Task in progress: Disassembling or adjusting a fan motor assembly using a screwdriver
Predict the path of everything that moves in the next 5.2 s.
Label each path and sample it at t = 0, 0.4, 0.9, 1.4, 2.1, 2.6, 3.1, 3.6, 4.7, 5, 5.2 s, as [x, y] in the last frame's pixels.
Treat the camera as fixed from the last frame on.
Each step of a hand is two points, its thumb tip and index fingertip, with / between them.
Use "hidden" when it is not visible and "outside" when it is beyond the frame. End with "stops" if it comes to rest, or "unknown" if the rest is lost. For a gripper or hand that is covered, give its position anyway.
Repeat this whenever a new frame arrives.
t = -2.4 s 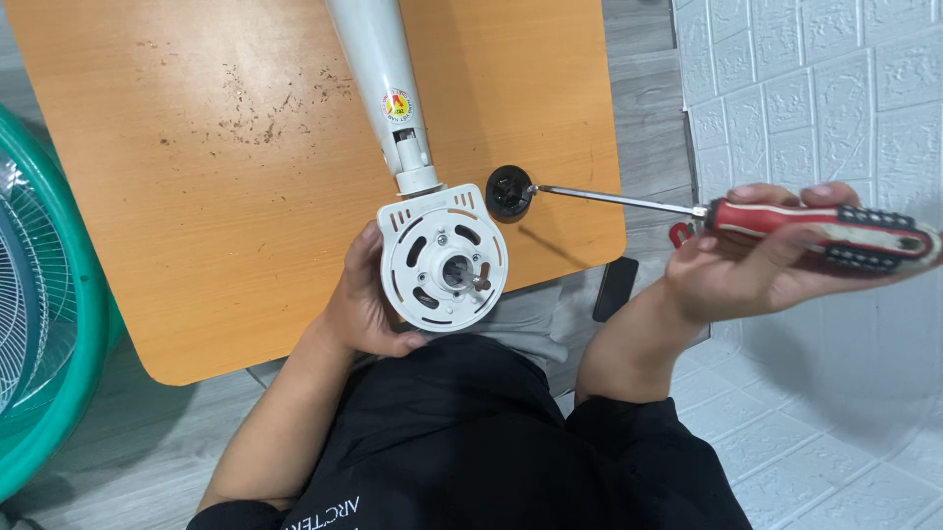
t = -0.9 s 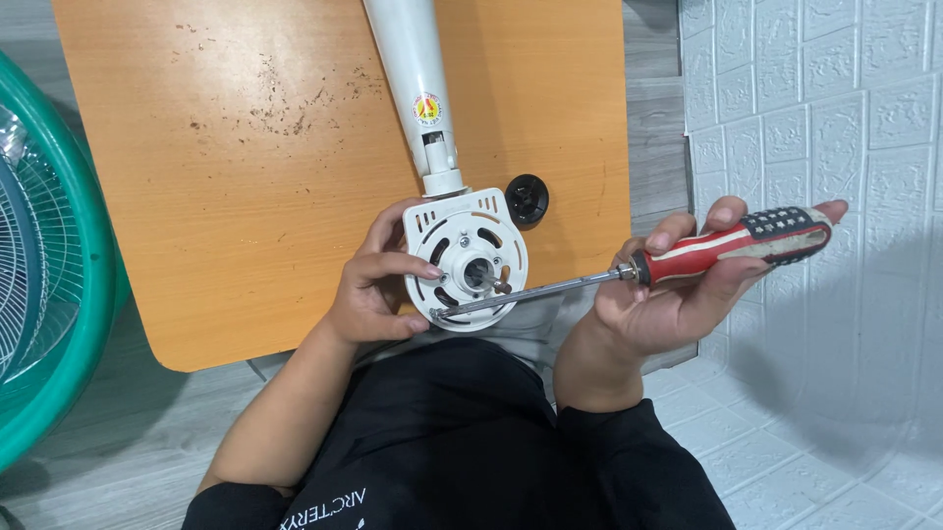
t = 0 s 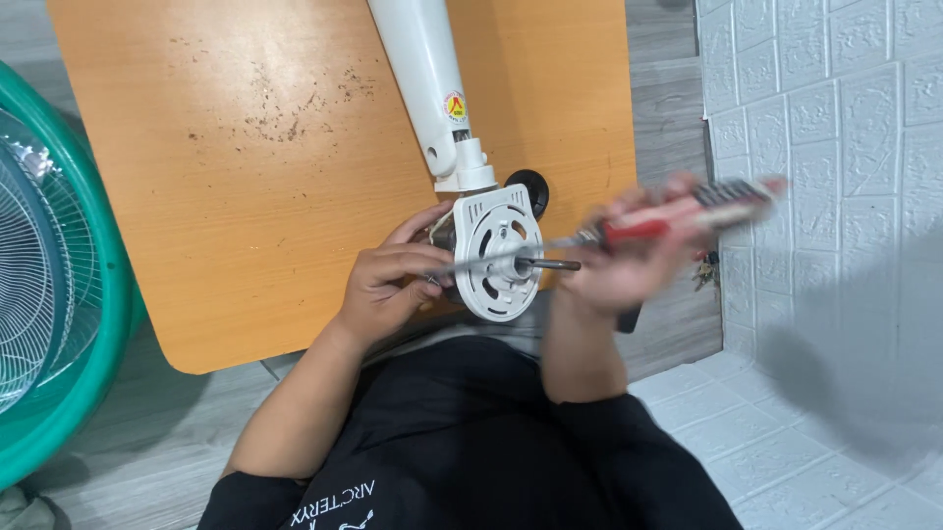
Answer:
flag-patterned screwdriver: [626, 230] [562, 205] [496, 206] [493, 209] [439, 261] [430, 271] [435, 271] [439, 271] [588, 176] [580, 170] [583, 168]
white fan motor assembly with neck: [483, 221] [463, 225] [437, 230] [436, 229] stops
small silver screw: [420, 300] [412, 292] [374, 287] [422, 317] [421, 313] hidden hidden hidden hidden hidden hidden
left hand: [446, 292]/[451, 273] [414, 306]/[433, 296] [369, 297]/[397, 297] [423, 327]/[436, 317] [424, 323]/[432, 306] [415, 322]/[423, 308] [425, 320]/[426, 307] [423, 328]/[430, 307] [419, 333]/[419, 311] [417, 328]/[415, 306] [432, 328]/[425, 304]
right hand: [694, 227]/[750, 194] [658, 186]/[636, 139] [574, 189]/[575, 130] [566, 207]/[589, 142] [414, 331]/[435, 326] [406, 337]/[418, 335] [411, 339]/[422, 335] [415, 342]/[418, 338] [558, 197]/[552, 204] [554, 189]/[542, 195] [554, 188]/[549, 196]

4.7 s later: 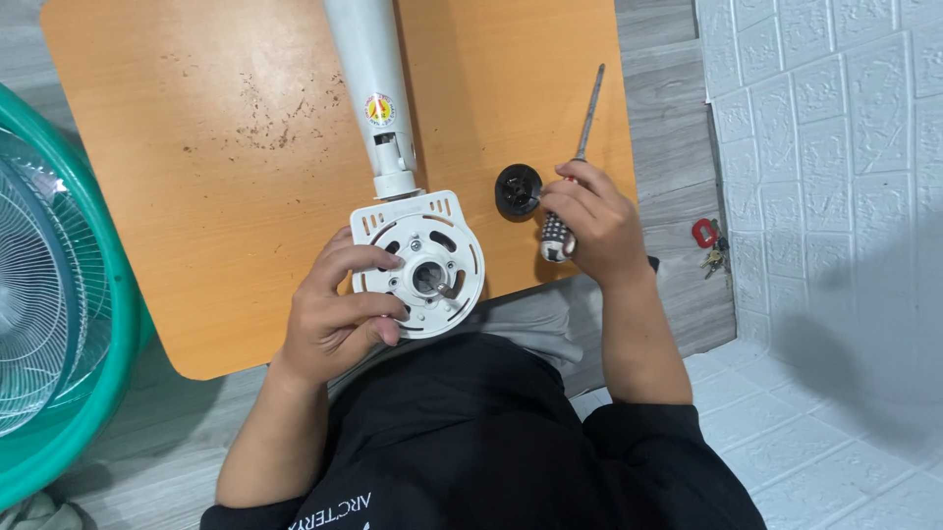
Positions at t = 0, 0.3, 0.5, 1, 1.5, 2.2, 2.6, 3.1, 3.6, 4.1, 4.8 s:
flag-patterned screwdriver: [575, 169] [567, 164] [571, 161] [671, 232] [726, 323] [638, 380] [614, 371] [621, 356] [614, 348] stops
left hand: [405, 337]/[407, 315] [402, 333]/[403, 310] [417, 332]/[412, 308] [387, 314]/[384, 313] [394, 300]/[394, 295] [404, 291]/[405, 288] [407, 296]/[405, 294] [396, 293]/[404, 286] [410, 291]/[427, 264] [405, 295]/[426, 261] [407, 293]/[428, 255]
right hand: [546, 192]/[540, 200] [543, 184]/[531, 192] [542, 183]/[537, 192] [657, 289]/[738, 282] [799, 405]/[869, 346] [725, 488]/[795, 419] [704, 486]/[761, 413] [718, 464]/[775, 391] [714, 448]/[770, 378] [722, 441]/[783, 365] [722, 449]/[780, 377]

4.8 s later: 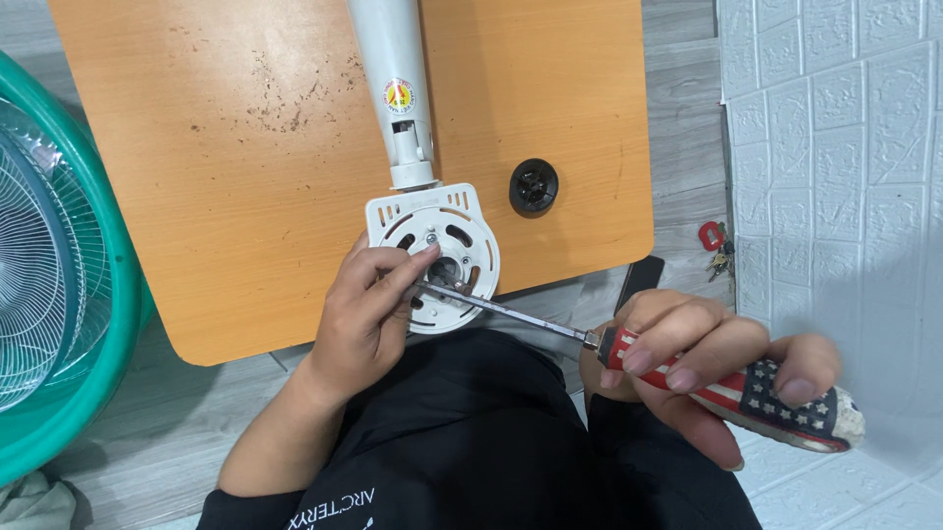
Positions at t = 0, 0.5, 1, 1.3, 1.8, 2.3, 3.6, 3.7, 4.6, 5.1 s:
flag-patterned screwdriver: [626, 350] [627, 355] [620, 351] [626, 334] [641, 340] [598, 338] [562, 372] [565, 371] [591, 329] [582, 341]
left hand: [413, 286]/[436, 248] [414, 285]/[438, 251] [415, 291]/[444, 257] [421, 294]/[427, 256] [437, 302]/[422, 247] [443, 316]/[419, 250] [452, 343]/[409, 245] [453, 340]/[412, 244] stops
right hand: [731, 457]/[796, 387] [725, 461]/[786, 393] [705, 457]/[766, 391] [734, 427]/[783, 352] [740, 440]/[804, 369] [694, 469]/[771, 375] [649, 512]/[619, 370] [658, 515]/[690, 401] [693, 455]/[852, 395] [682, 466]/[815, 399]

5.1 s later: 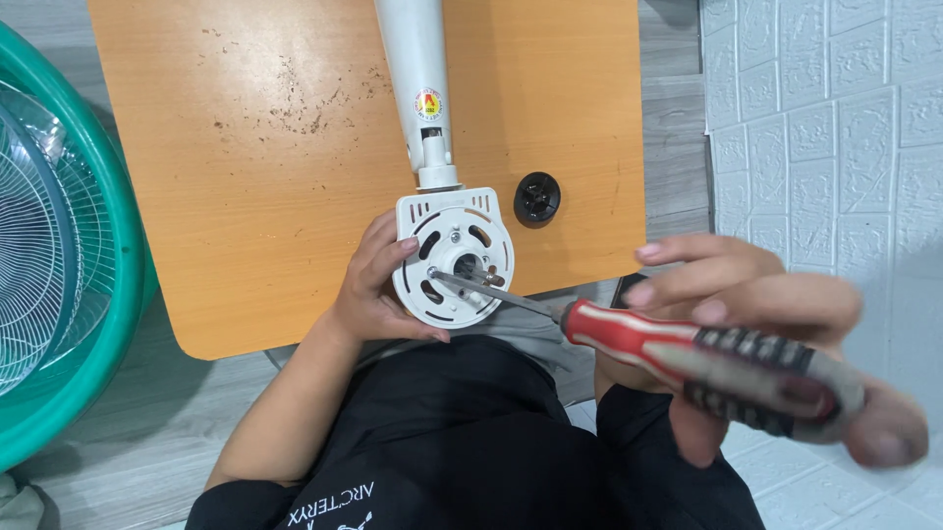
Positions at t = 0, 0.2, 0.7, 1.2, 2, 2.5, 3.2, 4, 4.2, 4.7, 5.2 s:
flag-patterned screwdriver: [607, 331] [615, 321] [609, 315] [615, 314] [613, 310] [614, 311] [612, 307] [623, 310] [618, 300] [620, 314] [630, 307]
left hand: [453, 338]/[423, 242] [454, 338]/[426, 245] [452, 338]/[424, 244] [454, 339]/[422, 243] [447, 339]/[402, 230] [448, 339]/[401, 231] [448, 338]/[405, 232] [454, 339]/[411, 228] stops
right hand: [696, 449]/[826, 376] [717, 424]/[763, 298] [689, 418]/[757, 318] [708, 449]/[857, 353] [745, 415]/[739, 268] [667, 377]/[739, 276] [713, 375]/[750, 305] [729, 433]/[771, 288] [734, 361]/[795, 243] [732, 436]/[894, 395] [758, 424]/[887, 346]

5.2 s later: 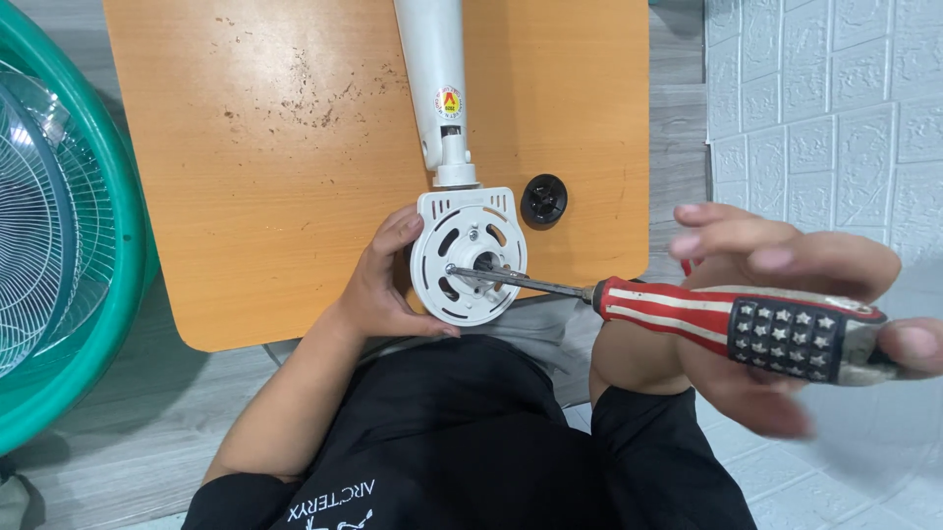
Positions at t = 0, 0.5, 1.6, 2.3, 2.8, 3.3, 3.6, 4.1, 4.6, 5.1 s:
right hand: [765, 425]/[902, 350] [766, 378]/[791, 273] [798, 433]/[897, 361] [773, 412]/[849, 329] [777, 369]/[844, 283] [788, 422]/[827, 323] [794, 394]/[894, 344] [766, 419]/[819, 321] [730, 419]/[890, 398] [761, 406]/[775, 301]

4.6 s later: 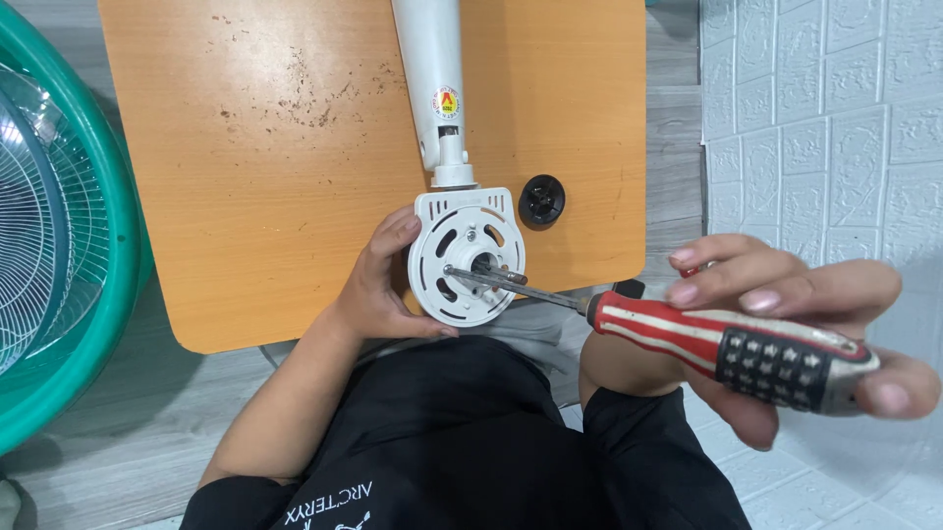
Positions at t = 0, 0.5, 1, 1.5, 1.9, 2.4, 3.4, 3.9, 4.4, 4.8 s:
flag-patterned screwdriver: [637, 321] [630, 313] [639, 313] [616, 335] [622, 318] [676, 339] [681, 225] [684, 224] [733, 271] [775, 341]
white fan motor assembly with neck: [464, 221] [461, 220] [464, 221] [461, 220] [464, 220] [471, 219] [457, 221] [452, 222] stops
small silver screw: [448, 269] [448, 268] [451, 269] [449, 268] [454, 269] [468, 266] stops
small silver screw: hidden hidden hidden hidden hidden hidden hidden [566, 198] [569, 207] [531, 289]
left hand: [457, 334]/[419, 225] [456, 333]/[418, 225] [458, 333]/[420, 227] [456, 333]/[419, 227] [458, 331]/[422, 226] [457, 315]/[415, 224] [456, 328]/[427, 244] [455, 360]/[423, 244] [470, 321]/[429, 262] [470, 314]/[462, 294]
right hand: [729, 419]/[889, 398] [760, 406]/[774, 302] [759, 432]/[877, 359] [687, 461]/[718, 313] [697, 394]/[838, 330] [787, 483]/[867, 350] [743, 251]/[830, 245] [746, 249]/[832, 243] [839, 332]/[927, 330] [891, 419]/[917, 330]

